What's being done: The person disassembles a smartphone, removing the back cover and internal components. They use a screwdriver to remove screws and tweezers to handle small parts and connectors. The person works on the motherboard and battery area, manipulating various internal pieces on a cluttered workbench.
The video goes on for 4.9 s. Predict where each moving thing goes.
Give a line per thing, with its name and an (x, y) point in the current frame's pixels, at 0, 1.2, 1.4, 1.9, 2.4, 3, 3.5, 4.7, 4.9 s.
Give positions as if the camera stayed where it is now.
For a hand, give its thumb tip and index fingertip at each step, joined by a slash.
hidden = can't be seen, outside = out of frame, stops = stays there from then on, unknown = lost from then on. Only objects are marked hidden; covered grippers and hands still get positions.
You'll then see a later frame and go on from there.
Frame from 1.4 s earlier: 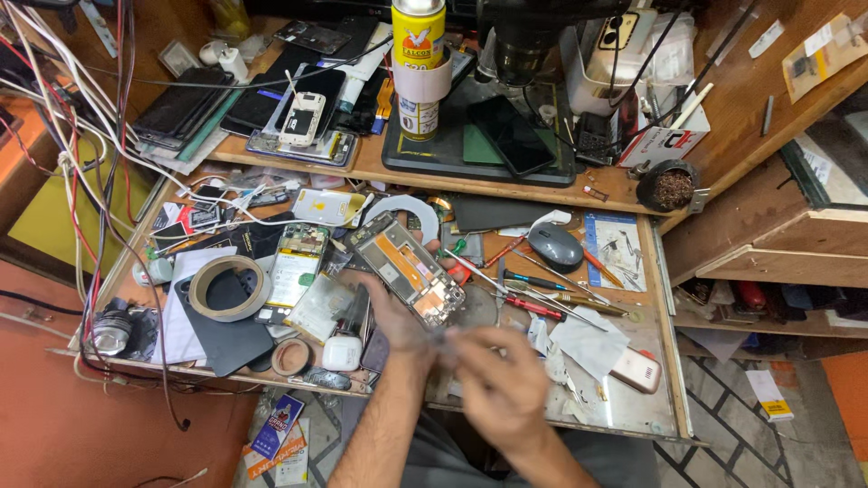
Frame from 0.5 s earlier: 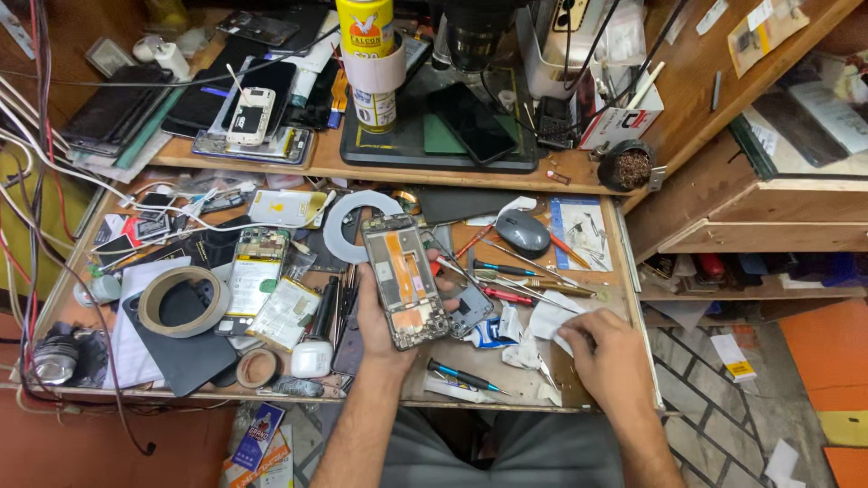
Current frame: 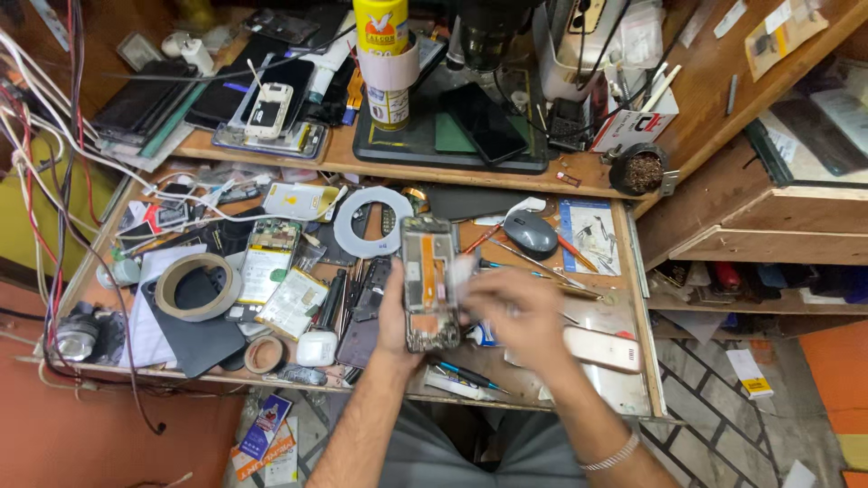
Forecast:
silver phone midframe: (430, 285) (430, 283) (436, 285) (441, 292) (445, 296) (439, 283) (445, 282) (472, 266) (482, 264)
white tissue piece: (462, 277) (525, 252) (525, 264) stops
left hand: (393, 262)/(445, 255) (393, 258)/(444, 245) (401, 254)/(459, 251) (416, 259)/(446, 245) (425, 264)/(447, 247) (408, 257)/(461, 257) (428, 264)/(441, 252) (405, 264)/(447, 257) (372, 258)/(436, 246)
right hand: (484, 304)/(481, 296) (534, 277)/(526, 260) (472, 313)/(469, 292) (458, 320)/(452, 286) (457, 322)/(449, 288) (492, 269)/(504, 252) (456, 351)/(458, 303) (482, 280)/(471, 254) (511, 269)/(493, 252)

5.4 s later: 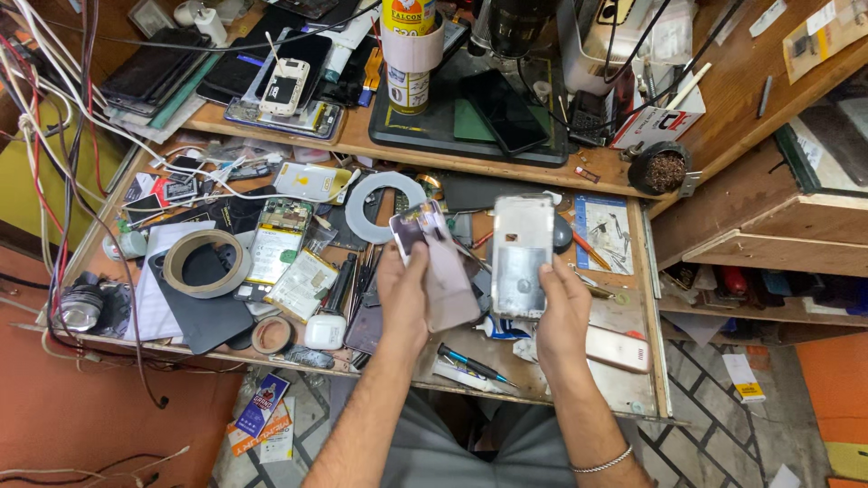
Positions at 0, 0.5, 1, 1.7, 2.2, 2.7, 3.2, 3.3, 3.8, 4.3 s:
silver phone midframe: (522, 256) (510, 285) (510, 285) (510, 285) (510, 285) (510, 285) (510, 285) (510, 285) (526, 266) (374, 243)
phone display panel with silver back: (434, 266) (422, 267) (460, 250) (495, 264) (195, 309) (255, 433) hidden hidden hidden hidden
left hand: (417, 249)/(423, 236) (412, 243)/(437, 225) (405, 238)/(436, 213) (441, 257)/(438, 245) (195, 296)/(177, 263) (245, 398)/(240, 389) (289, 407)/(289, 398) (287, 419)/(299, 393) (414, 321)/(440, 304) (308, 221)/(359, 181)
right hand: (542, 270)/(536, 246) (449, 336)/(459, 294) (486, 304)/(498, 261) (551, 289)/(528, 301) (556, 317)/(545, 300) (537, 333)/(529, 323) (535, 323)/(544, 303) (518, 337)/(537, 297) (547, 308)/(555, 302) (548, 327)/(543, 325)

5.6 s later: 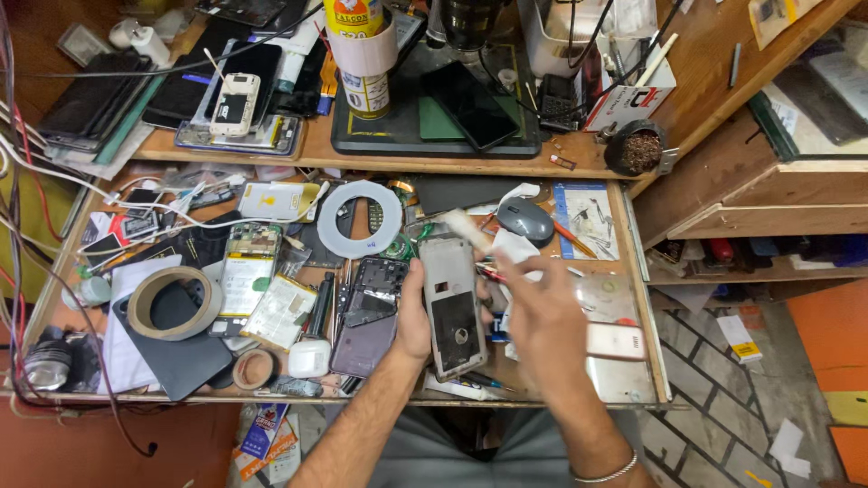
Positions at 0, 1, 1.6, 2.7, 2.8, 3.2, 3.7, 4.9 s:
silver phone midframe: (453, 306) (426, 271) (422, 262) (431, 260) (443, 268) (466, 281) (456, 278) (411, 268)
white cleaning toothbrush: (486, 245) (509, 308) (452, 330) (504, 290) (493, 268) (465, 294) (444, 250) (489, 307)
left hand: (412, 253)/(484, 255) (364, 244)/(430, 214) (361, 243)/(413, 203) (371, 236)/(411, 194) (388, 236)/(408, 192) (404, 250)/(442, 204) (401, 257)/(457, 218) (347, 253)/(390, 200)
right hand: (517, 296)/(494, 260) (541, 367)/(523, 332) (506, 358)/(482, 336) (520, 316)/(515, 285) (515, 317)/(506, 284) (497, 352)/(480, 313) (489, 314)/(470, 273) (509, 344)/(501, 318)

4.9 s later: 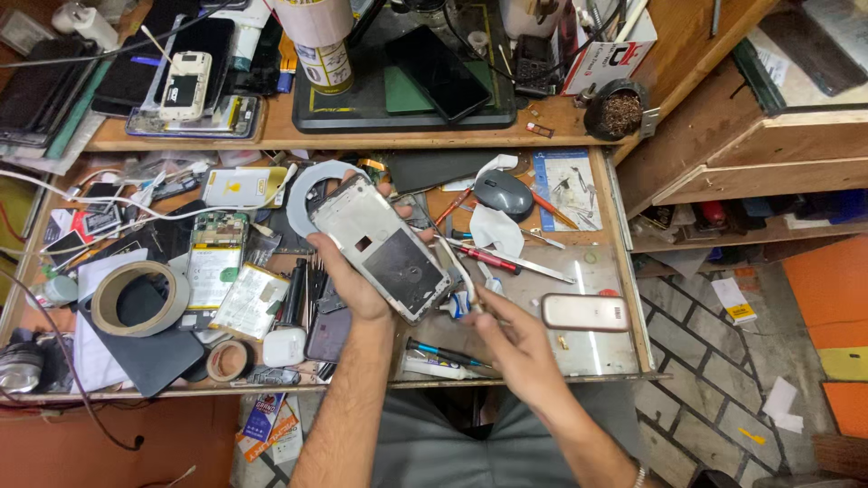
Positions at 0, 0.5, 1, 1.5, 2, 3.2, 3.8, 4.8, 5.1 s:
silver phone midframe: (380, 248) (358, 248) (397, 259) (413, 271) (430, 276) (441, 281) (434, 282) (425, 281) (425, 278)
white cleaning toothbrush: (467, 282) (428, 298) (517, 225) (509, 237) hidden hidden hidden hidden hidden
long metal tweezers: (536, 267) (536, 267) (536, 267) (536, 267) (510, 269) (470, 247) (474, 252) (470, 266) (472, 264)
left hand: (306, 238)/(351, 177) (281, 257)/(341, 183) (330, 233)/(374, 183) (343, 223)/(410, 187) (367, 225)/(424, 196) (380, 237)/(433, 222) (363, 239)/(419, 194) (384, 243)/(419, 205) (384, 244)/(419, 207)
right hand: (488, 318)/(480, 292) (479, 317)/(467, 282) (537, 257)/(529, 241) (530, 260)/(523, 241) (503, 286)/(499, 221) (419, 242)/(419, 229) (413, 249)/(414, 235) stops

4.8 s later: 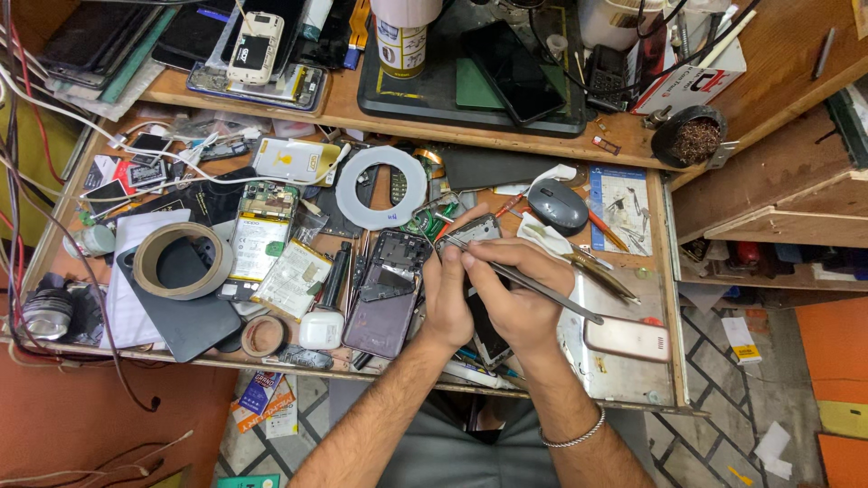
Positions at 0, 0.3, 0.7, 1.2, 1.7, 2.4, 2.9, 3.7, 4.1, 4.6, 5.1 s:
long metal tweezers: (532, 283) (533, 281) (545, 276) (539, 277) (533, 275) (530, 274) (539, 278) (526, 269) (546, 258) (548, 261) (543, 271)
left hand: (447, 246)/(480, 210) (446, 247)/(479, 212) (449, 245)/(479, 210) (449, 244)/(482, 210) (449, 242)/(479, 213) (450, 241)/(476, 214) (451, 244)/(480, 210) (450, 236)/(484, 218) (428, 240)/(481, 209) (420, 234)/(480, 212) (417, 236)/(481, 212)
right hand: (468, 257)/(475, 248) (472, 255)/(477, 245) (482, 251)/(487, 242) (475, 258)/(481, 246) (471, 255)/(477, 243) (471, 253)/(477, 243) (475, 257)/(482, 247) (472, 250)/(477, 236) (497, 236)/(501, 223) (492, 238)/(499, 227) (480, 244)/(487, 232)

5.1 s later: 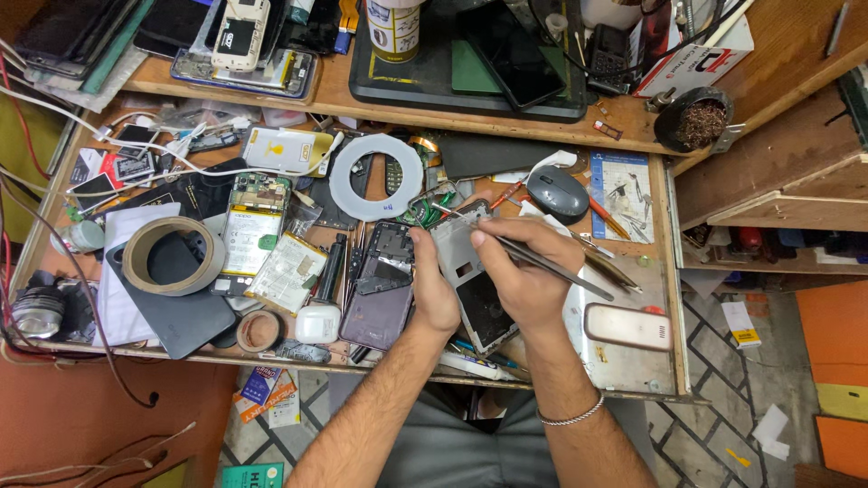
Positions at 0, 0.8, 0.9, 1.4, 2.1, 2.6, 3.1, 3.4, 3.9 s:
long metal tweezers: (544, 263) (527, 264) (527, 264) (524, 261) (524, 256) (523, 255) (529, 240) (525, 253) (523, 255)
left hand: (412, 227)/(479, 200) (413, 231)/(475, 204) (414, 233)/(475, 205) (413, 236)/(467, 208) (412, 234)/(464, 210) (411, 234)/(464, 212) (414, 234)/(466, 208) stops

